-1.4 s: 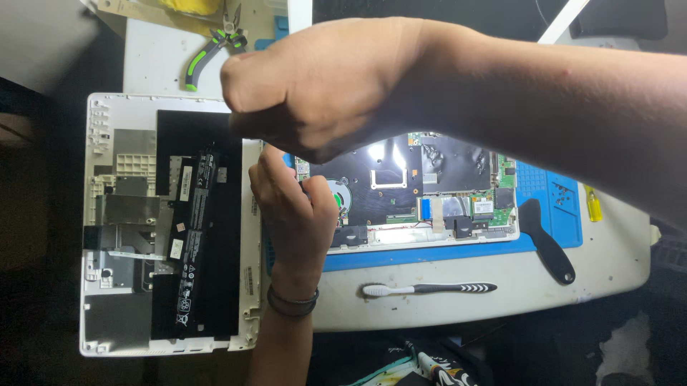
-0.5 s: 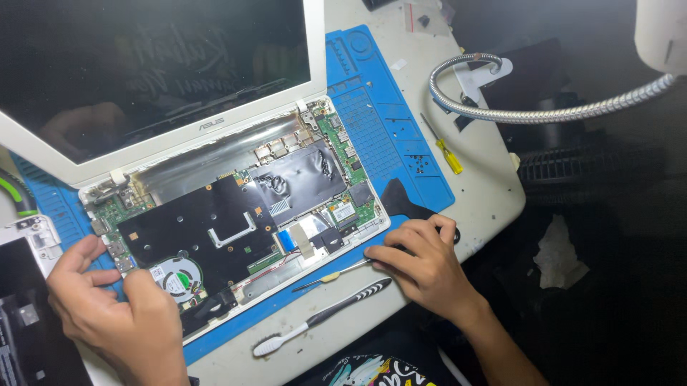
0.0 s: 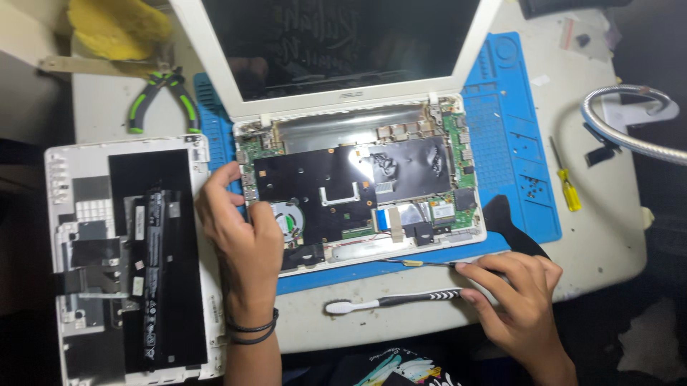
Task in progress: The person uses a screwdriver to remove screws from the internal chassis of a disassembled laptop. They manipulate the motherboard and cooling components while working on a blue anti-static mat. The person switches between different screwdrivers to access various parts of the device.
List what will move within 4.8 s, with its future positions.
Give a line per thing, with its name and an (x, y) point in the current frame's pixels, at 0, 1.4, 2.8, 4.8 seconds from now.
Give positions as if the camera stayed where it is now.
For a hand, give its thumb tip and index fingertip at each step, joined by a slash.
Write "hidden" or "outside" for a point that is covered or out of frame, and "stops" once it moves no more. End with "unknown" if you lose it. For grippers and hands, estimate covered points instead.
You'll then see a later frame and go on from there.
left hand: (251, 211)/(237, 170) (263, 212)/(247, 172) (257, 240)/(232, 203) unknown
right hand: (468, 287)/(463, 268) (463, 368)/(458, 361) (469, 242)/(480, 213) (465, 242)/(482, 211)

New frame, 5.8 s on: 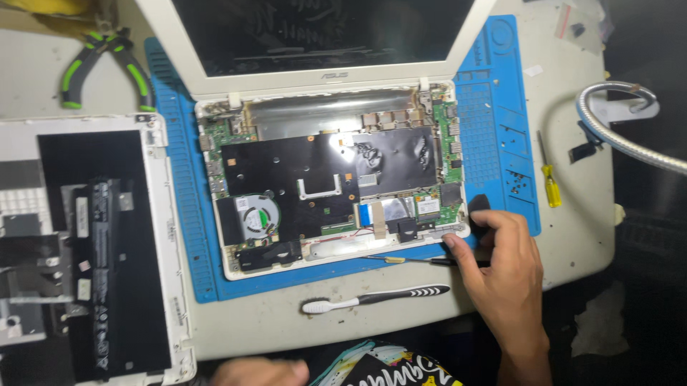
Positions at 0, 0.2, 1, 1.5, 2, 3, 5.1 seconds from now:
thin precision screwdriver with black handle and blue cap: (425, 261) (427, 264) (419, 231) (339, 199) (222, 153) hidden (381, 283)
left hand: (299, 371)/(302, 374) (288, 309)/(284, 272) (287, 317)/(284, 268) (283, 317)/(280, 270) (279, 318)/(278, 271) (285, 311)/(284, 274) unknown
right hand: (452, 239)/(475, 219) (452, 251)/(473, 240) (459, 227)/(443, 224) (283, 115)/(265, 134) (288, 117)/(258, 137) (163, 122)/(160, 110) (404, 274)/(400, 251)

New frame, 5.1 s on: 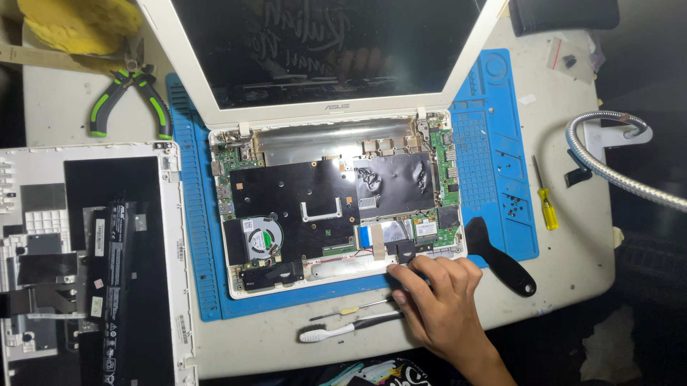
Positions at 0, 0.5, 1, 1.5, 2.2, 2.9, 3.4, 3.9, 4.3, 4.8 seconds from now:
orange and black screwdriver: hidden hidden hidden (315, 267) (363, 242) (274, 179) (234, 173) (233, 174) hidden hidden
right hand: (397, 292)/(393, 269) (397, 292)/(391, 268) (395, 290)/(390, 266) (382, 306)/(389, 265) (370, 277)/(377, 244) (309, 185)/(295, 166) (267, 164)/(250, 162) (303, 173)/(247, 165) (211, 194)/(190, 183) (168, 137)/(207, 175)

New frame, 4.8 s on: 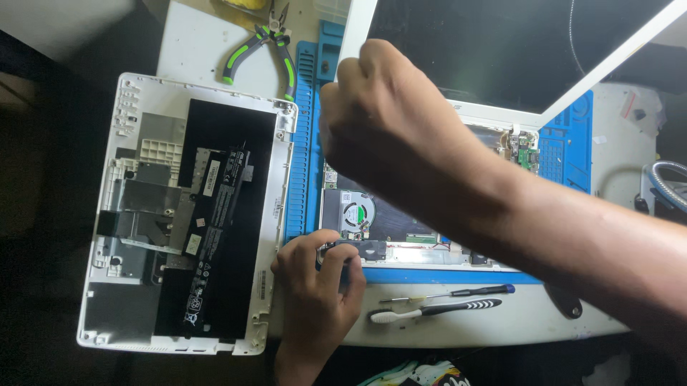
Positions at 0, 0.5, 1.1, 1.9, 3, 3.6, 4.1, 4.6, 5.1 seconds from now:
right hand: (354, 96)/(375, 139) (322, 116)/(341, 113) (329, 115)/(351, 129) (332, 113)/(349, 128) (348, 111)/(374, 112) (356, 106)/(375, 129) (339, 116)/(351, 136) (317, 125)/(344, 137) (341, 102)/(347, 129)

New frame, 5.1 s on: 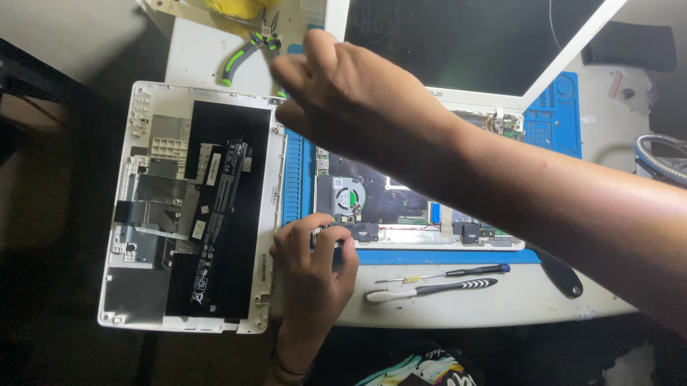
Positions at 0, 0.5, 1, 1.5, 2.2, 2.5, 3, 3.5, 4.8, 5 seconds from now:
orange and black screwdriver: hidden hidden hidden (329, 114) (328, 142) (324, 146) (315, 151) (396, 104) hidden hidden
right hand: (319, 85)/(328, 110) (316, 97)/(332, 115) (323, 99)/(331, 117) (344, 88)/(363, 93) (337, 139)/(337, 131) (324, 127)/(330, 128) (315, 125)/(318, 126) (425, 101)/(407, 100) (327, 101)/(335, 111) (340, 118)/(339, 120)

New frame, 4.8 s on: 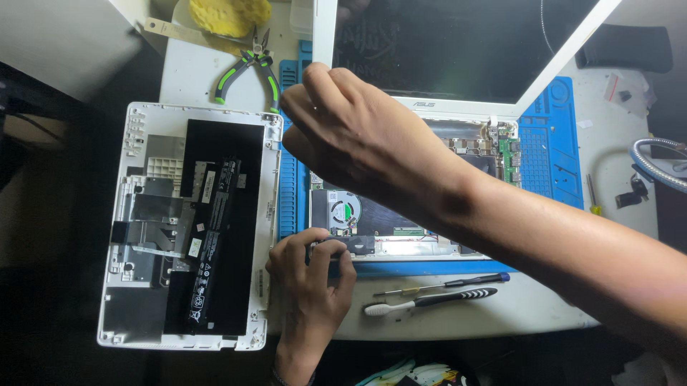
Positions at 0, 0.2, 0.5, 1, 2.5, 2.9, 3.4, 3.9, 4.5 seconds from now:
orange and black screwdriver: hidden hidden hidden (341, 128) (306, 166) (312, 167) (450, 169) (612, 228) (590, 176)
left hand: (343, 253)/(340, 250) (344, 253)/(340, 251) (344, 253)/(341, 251) (343, 250)/(343, 249) (351, 246)/(349, 247) (351, 248)/(350, 248) (355, 243)/(354, 245) (342, 247)/(339, 243) (343, 245)/(343, 246)
right hand: (313, 127)/(323, 135) (329, 140)/(327, 142) (318, 123)/(340, 137) (356, 110)/(368, 113) (303, 148)/(296, 146) (311, 153)/(310, 144) (457, 178)/(451, 173) (607, 235)/(606, 233) (591, 188)/(586, 180)

